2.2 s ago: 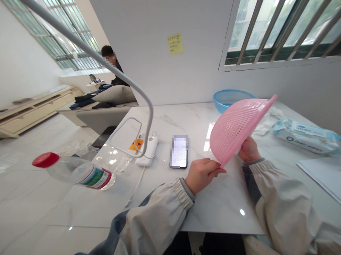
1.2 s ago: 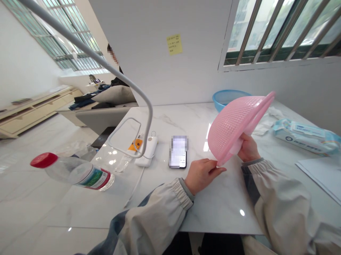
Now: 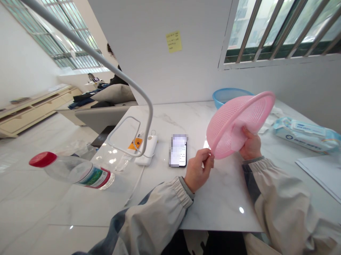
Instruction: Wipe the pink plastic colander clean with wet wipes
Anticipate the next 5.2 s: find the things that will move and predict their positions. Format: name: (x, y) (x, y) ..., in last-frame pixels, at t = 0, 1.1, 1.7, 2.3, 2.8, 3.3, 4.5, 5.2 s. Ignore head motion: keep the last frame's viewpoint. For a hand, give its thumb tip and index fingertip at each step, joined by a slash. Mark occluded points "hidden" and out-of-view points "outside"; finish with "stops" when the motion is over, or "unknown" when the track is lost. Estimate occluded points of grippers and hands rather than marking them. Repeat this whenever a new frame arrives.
pink plastic colander: (240, 123) (238, 124) (238, 123) (238, 123) (238, 123) (238, 123) (235, 125) (232, 125)
white wet wipe: (238, 137) (237, 137) (237, 137) (237, 137) (237, 137) (237, 137) (236, 140) (234, 145)
left hand: (212, 157)/(211, 153) (212, 157)/(208, 153) (211, 155)/(207, 152) (211, 155)/(207, 153) (211, 155)/(207, 153) (212, 156)/(208, 155) (216, 159)/(212, 169) (220, 164)/(219, 172)
right hand: (242, 127)/(245, 123) (241, 127)/(242, 123) (241, 127)/(242, 123) (241, 126)/(242, 122) (241, 127)/(242, 122) (240, 127)/(241, 123) (237, 127)/(237, 124) (232, 127)/(230, 126)

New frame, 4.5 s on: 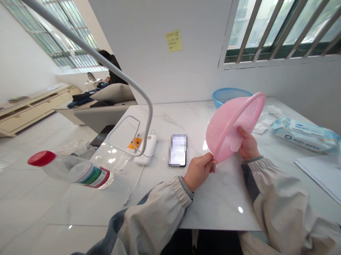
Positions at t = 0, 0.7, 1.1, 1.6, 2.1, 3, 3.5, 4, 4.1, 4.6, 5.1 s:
pink plastic colander: (234, 125) (231, 125) (230, 123) (230, 124) (227, 125) (229, 126) (229, 126) (229, 125) (228, 126) (227, 126) (225, 125)
left hand: (215, 159)/(211, 169) (219, 164)/(218, 172) (223, 165)/(220, 167) (214, 155)/(204, 140) (211, 155)/(213, 144) (199, 158)/(218, 150) (202, 158)/(218, 154) (204, 158)/(219, 157) (204, 158)/(218, 158) (204, 161)/(216, 157) (207, 162)/(216, 158)
right hand: (237, 127)/(237, 124) (231, 127)/(229, 126) (228, 129)/(224, 128) (232, 128)/(230, 125) (231, 129)/(229, 126) stops

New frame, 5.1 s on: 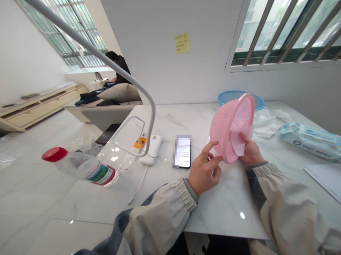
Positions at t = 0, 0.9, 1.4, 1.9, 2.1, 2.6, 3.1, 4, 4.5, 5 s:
pink plastic colander: (232, 127) (237, 123) (243, 119) (237, 123) (237, 123) (237, 124) (239, 122) (233, 123) stops
white wet wipe: (239, 142) (244, 139) (244, 139) (245, 139) (245, 138) (245, 140) (246, 139) (242, 136) stops
left hand: (214, 164)/(223, 161) (218, 168)/(229, 162) (221, 168)/(229, 147) (220, 168)/(222, 145) (220, 167)/(223, 145) (215, 165)/(223, 146) (214, 164)/(227, 149) (218, 166)/(230, 157) (217, 168)/(228, 165) (218, 165)/(223, 145)

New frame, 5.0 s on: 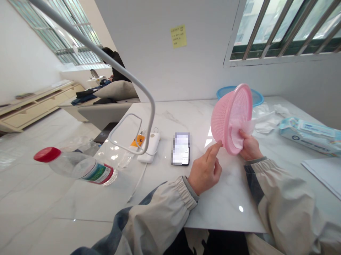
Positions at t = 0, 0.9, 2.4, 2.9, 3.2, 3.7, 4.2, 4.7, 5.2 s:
pink plastic colander: (232, 119) (231, 121) (231, 122) (223, 127) (217, 125) (218, 127) (217, 127) (213, 120) (213, 117)
white wet wipe: (241, 132) (243, 133) (253, 121) (256, 118) (241, 126) (216, 138) (218, 135) (219, 138) (223, 142)
left hand: (216, 162)/(220, 141) (208, 159)/(224, 146) (227, 165)/(221, 154) (219, 155)/(220, 159) (217, 153)/(218, 158) (218, 155)/(219, 158) (219, 154)/(219, 159) (215, 151)/(216, 152) (208, 148)/(211, 150)
right hand: (237, 130)/(239, 127) (237, 131)/(237, 127) (247, 126)/(250, 125) (258, 124)/(253, 132) unknown

